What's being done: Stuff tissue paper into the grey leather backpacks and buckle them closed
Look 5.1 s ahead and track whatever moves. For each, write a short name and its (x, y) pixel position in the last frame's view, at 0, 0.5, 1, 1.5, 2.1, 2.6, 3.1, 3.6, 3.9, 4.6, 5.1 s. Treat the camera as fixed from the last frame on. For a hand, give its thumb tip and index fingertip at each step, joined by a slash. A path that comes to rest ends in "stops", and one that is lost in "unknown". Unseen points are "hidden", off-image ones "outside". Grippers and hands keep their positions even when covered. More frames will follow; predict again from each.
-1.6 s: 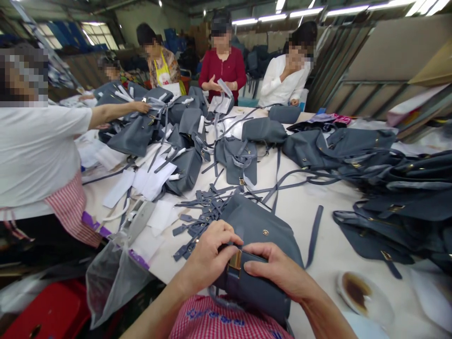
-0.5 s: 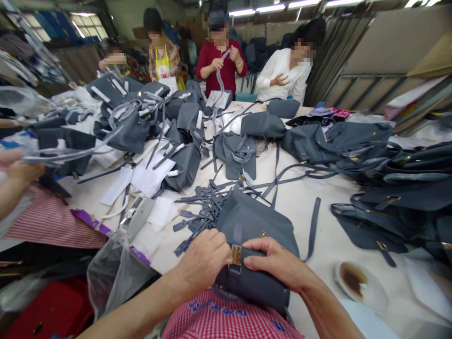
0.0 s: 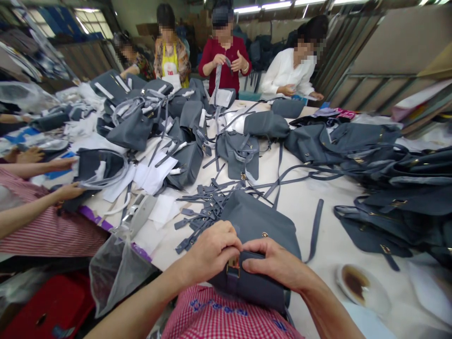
grey leather backpack with gold buckle: (256, 250) (253, 249) (253, 248) (254, 247) (251, 246) (250, 245) (247, 245) (253, 253) (255, 253) (247, 250) (282, 217)
left hand: (237, 248)/(241, 259) (235, 250)/(236, 255) (227, 249)/(229, 256) (233, 251)/(235, 257) (238, 258)/(230, 258) (226, 265)/(226, 269) (172, 227)/(179, 222) (228, 253)/(232, 253) (235, 256)/(228, 263) (188, 227)/(192, 232) (208, 246)/(213, 253)
right hand: (246, 267)/(235, 266) (244, 269)/(231, 263) (244, 267)/(233, 262) (244, 264)/(234, 259) (243, 262)/(233, 255) (238, 264)/(228, 258) (245, 262)/(238, 258) (246, 269)/(241, 266) (247, 273)/(240, 271) (248, 259)/(246, 260) (326, 202)/(331, 187)

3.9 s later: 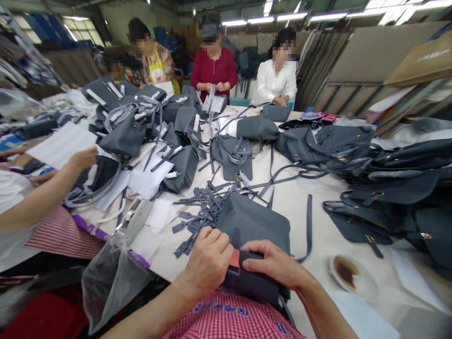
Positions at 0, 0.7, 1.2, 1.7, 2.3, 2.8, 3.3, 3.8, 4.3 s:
grey leather backpack with gold buckle: (253, 247) (246, 244) (276, 209) (250, 227) (260, 230) (255, 226) (256, 222) (253, 217) (251, 219)
grey leather hang tag with gold ring: hidden hidden hidden (297, 287) (297, 287) (297, 287) (296, 290) (310, 310) outside
left hand: (235, 250)/(229, 258) (188, 226)/(192, 231) (209, 243)/(213, 250) (220, 213)/(224, 215) (248, 194)/(245, 188) (245, 194)/(244, 191) (240, 191)/(241, 188) (237, 187)/(238, 184) (237, 189)/(237, 186)
right hand: (247, 266)/(240, 265) (247, 252)/(245, 254) (311, 191)/(315, 179) (255, 249)/(251, 235) (250, 264)/(244, 251) (305, 277)/(299, 286) (282, 266)/(279, 261) (302, 305)/(302, 311) outside

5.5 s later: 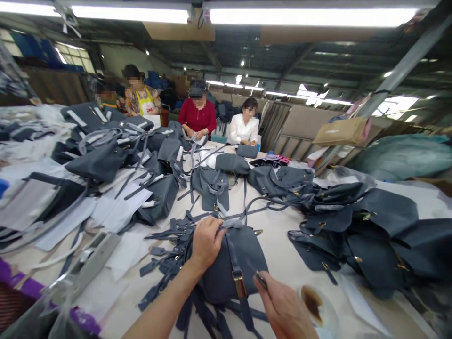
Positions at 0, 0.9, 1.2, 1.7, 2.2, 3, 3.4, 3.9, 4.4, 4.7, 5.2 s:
grey leather backpack with gold buckle: (232, 264) (228, 260) (235, 270) (231, 265) (232, 275) stops
grey leather hang tag with gold ring: (261, 280) (257, 249) (240, 236) (238, 234) (234, 237) (235, 246) (235, 244) (235, 246) (235, 246) (234, 245) (232, 243)
left hand: (223, 229)/(225, 225) (244, 257)/(253, 253) (229, 245)/(238, 238) (228, 242)/(235, 238) (226, 243)/(234, 248) (236, 259)/(238, 254) (236, 256)/(235, 252) (235, 255)/(237, 254) (234, 251)/(233, 254) (236, 256)/(238, 253) (236, 254)/(236, 249)
right hand: (252, 283)/(252, 288) (235, 236)/(235, 242) (241, 239)/(241, 248) (244, 243)/(244, 245) (237, 244)/(237, 249) (240, 250)/(242, 235) (239, 250)/(242, 239) (239, 251)/(240, 239) (240, 250)/(243, 244) (240, 251)/(243, 247) (240, 250)/(243, 248)

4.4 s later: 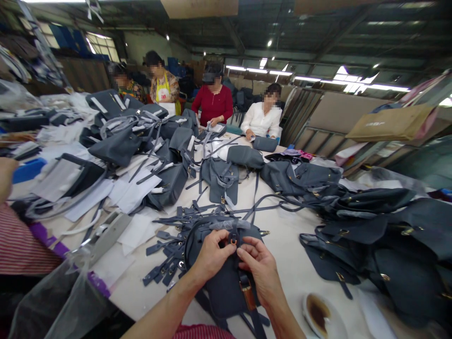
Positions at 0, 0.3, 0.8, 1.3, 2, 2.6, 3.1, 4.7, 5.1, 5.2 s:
grey leather backpack with gold buckle: (227, 273) (228, 274) (227, 274) (230, 274) (229, 273) (232, 273) (234, 265) (240, 276) (233, 253) (238, 263)
grey leather hang tag with gold ring: (234, 243) (233, 243) (231, 240) (230, 240) (234, 240) (238, 244) hidden (245, 310) (215, 248) (215, 254)
left hand: (234, 247)/(232, 251) (234, 254)/(237, 250) (234, 252)/(235, 246) (232, 249)/(234, 246) (232, 258)/(236, 244) (232, 243)/(237, 246) (245, 248)/(248, 247) (254, 254)/(249, 261) (232, 209)/(233, 216) (240, 218)/(238, 225)
right hand: (239, 248)/(245, 241) (240, 249)/(244, 245) (239, 248)/(243, 246) (238, 246)/(241, 247) (235, 253)/(244, 256) (235, 249)/(241, 250) (244, 249)/(238, 238) (249, 330)/(250, 324) (271, 286)/(284, 270) (272, 280)/(288, 258)

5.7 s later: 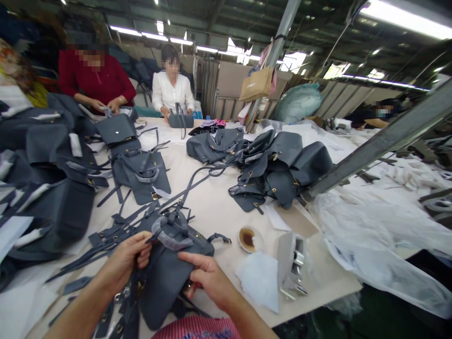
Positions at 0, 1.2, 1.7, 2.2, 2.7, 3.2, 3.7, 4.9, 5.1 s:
grey leather backpack with gold buckle: (172, 268) (170, 279) (169, 280) (165, 284) (165, 287) (169, 284) (169, 281) (166, 289) (166, 292)
translucent white tissue sheet: hidden hidden hidden (243, 265) (250, 268) (229, 276) (230, 271) (227, 276) (248, 258)
left hand: (156, 239)/(147, 245) (165, 254)/(163, 255) (166, 255)/(164, 258) (166, 255)/(166, 255) (169, 254)/(166, 257) (169, 257)/(166, 257) (169, 254)/(168, 256) (167, 264)/(162, 265) (168, 266)/(162, 267)
right hand: (183, 277)/(176, 255) (248, 254)/(244, 249) (240, 260)/(240, 265) (253, 249)/(254, 250) (254, 250)/(257, 260) (236, 278)/(232, 269) (224, 285)/(224, 272) (229, 251)/(232, 263) (247, 261)/(252, 274)

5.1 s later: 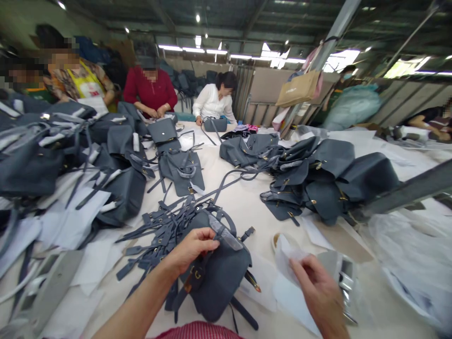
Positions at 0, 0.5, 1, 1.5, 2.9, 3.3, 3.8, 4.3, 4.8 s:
grey leather backpack with gold buckle: (218, 266) (193, 278) (202, 274) (197, 272) (199, 260) stops
grey leather hang tag with gold ring: (197, 275) (181, 273) (190, 280) (192, 287) (198, 272) (203, 273) (208, 278) (220, 277) (226, 290)
translucent white tissue sheet: (290, 258) (216, 267) (213, 279) (209, 294) (210, 285) (207, 271) (208, 273) (221, 274) (225, 287)
left hand: (219, 245)/(213, 245) (204, 248)/(206, 242) (204, 259)/(210, 244) (205, 261)/(208, 249) (209, 249)/(208, 236) (199, 252)/(191, 258) (210, 255)/(212, 259) (229, 260)/(228, 261) (219, 256)/(229, 270)
right hand: (290, 260)/(294, 274) (213, 290)/(207, 294) (208, 313)/(199, 304) (227, 272)/(234, 270) (212, 239)/(212, 228) (215, 239)/(213, 232) (216, 240)/(215, 241) (225, 264)/(236, 243) (228, 287)/(228, 278)

